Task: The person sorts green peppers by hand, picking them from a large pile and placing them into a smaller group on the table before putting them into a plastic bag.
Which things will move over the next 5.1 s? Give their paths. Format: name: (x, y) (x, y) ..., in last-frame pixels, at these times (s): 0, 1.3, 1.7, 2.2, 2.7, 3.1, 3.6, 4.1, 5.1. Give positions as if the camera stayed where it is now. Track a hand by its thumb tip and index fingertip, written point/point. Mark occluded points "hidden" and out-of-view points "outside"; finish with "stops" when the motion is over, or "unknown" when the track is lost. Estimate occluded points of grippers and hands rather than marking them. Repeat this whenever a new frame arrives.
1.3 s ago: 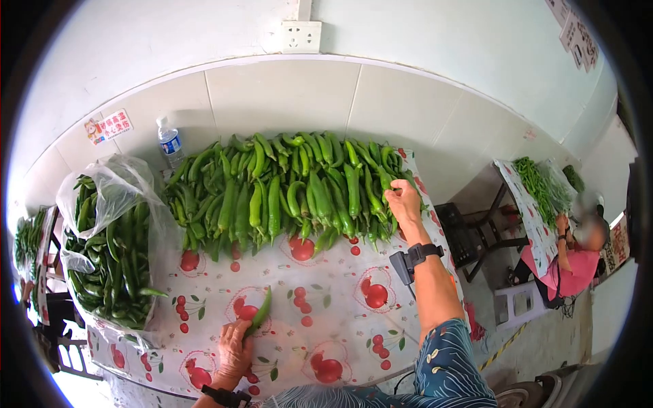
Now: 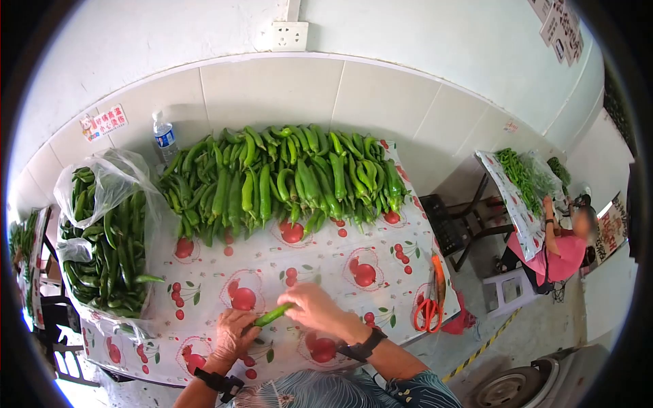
small green pepper: (272, 314) (392, 170) (386, 174) hidden hidden hidden hidden hidden hidden
left hand: (257, 329)/(254, 317) (259, 314)/(259, 305) (258, 313)/(259, 303) (259, 314)/(258, 304) (115, 283)/(98, 265) (126, 286)/(101, 253) (120, 288)/(102, 255) (119, 285)/(104, 258) (147, 309)/(144, 292)
right hand: (286, 309)/(281, 298) (394, 180)/(399, 174) (391, 178)/(398, 173) (326, 298)/(326, 292) (325, 324)/(321, 319) (326, 322)/(322, 317) (326, 320)/(322, 317) (275, 310)/(272, 301) (124, 241)/(137, 227)

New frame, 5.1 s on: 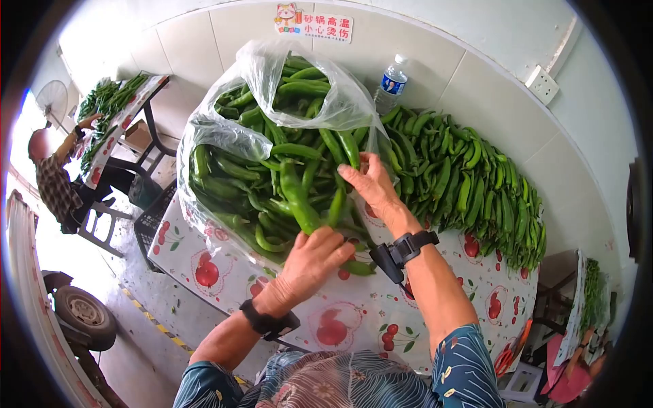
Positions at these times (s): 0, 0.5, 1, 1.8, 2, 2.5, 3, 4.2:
handful of green peppers: (305, 207) (368, 261) (372, 267) (366, 293) (366, 293) (366, 293) hidden hidden
pair of long green peppers: (342, 147) (347, 165) (362, 211) hidden hidden hidden hidden hidden
bunch of green peppers: hidden (312, 202) (312, 202) (313, 194) (308, 205) (308, 202) (346, 242) (404, 278)
long curved green pepper: hidden hidden hidden hidden hidden (379, 208) (379, 208) (401, 215)
left hand: (335, 265)/(352, 248) (364, 309)/(381, 301) (356, 316)/(373, 307) (286, 261)/(279, 216) (288, 257)/(278, 213) (306, 246)/(294, 209) (357, 291)/(361, 257) (381, 230)/(397, 206)
right hand: (337, 172)/(348, 161) (354, 213)/(360, 208) (404, 249)/(394, 237) (320, 190)/(331, 172) (317, 199)/(333, 185) (311, 220)/(316, 194) (368, 258)/(361, 231) (445, 298)/(444, 288)

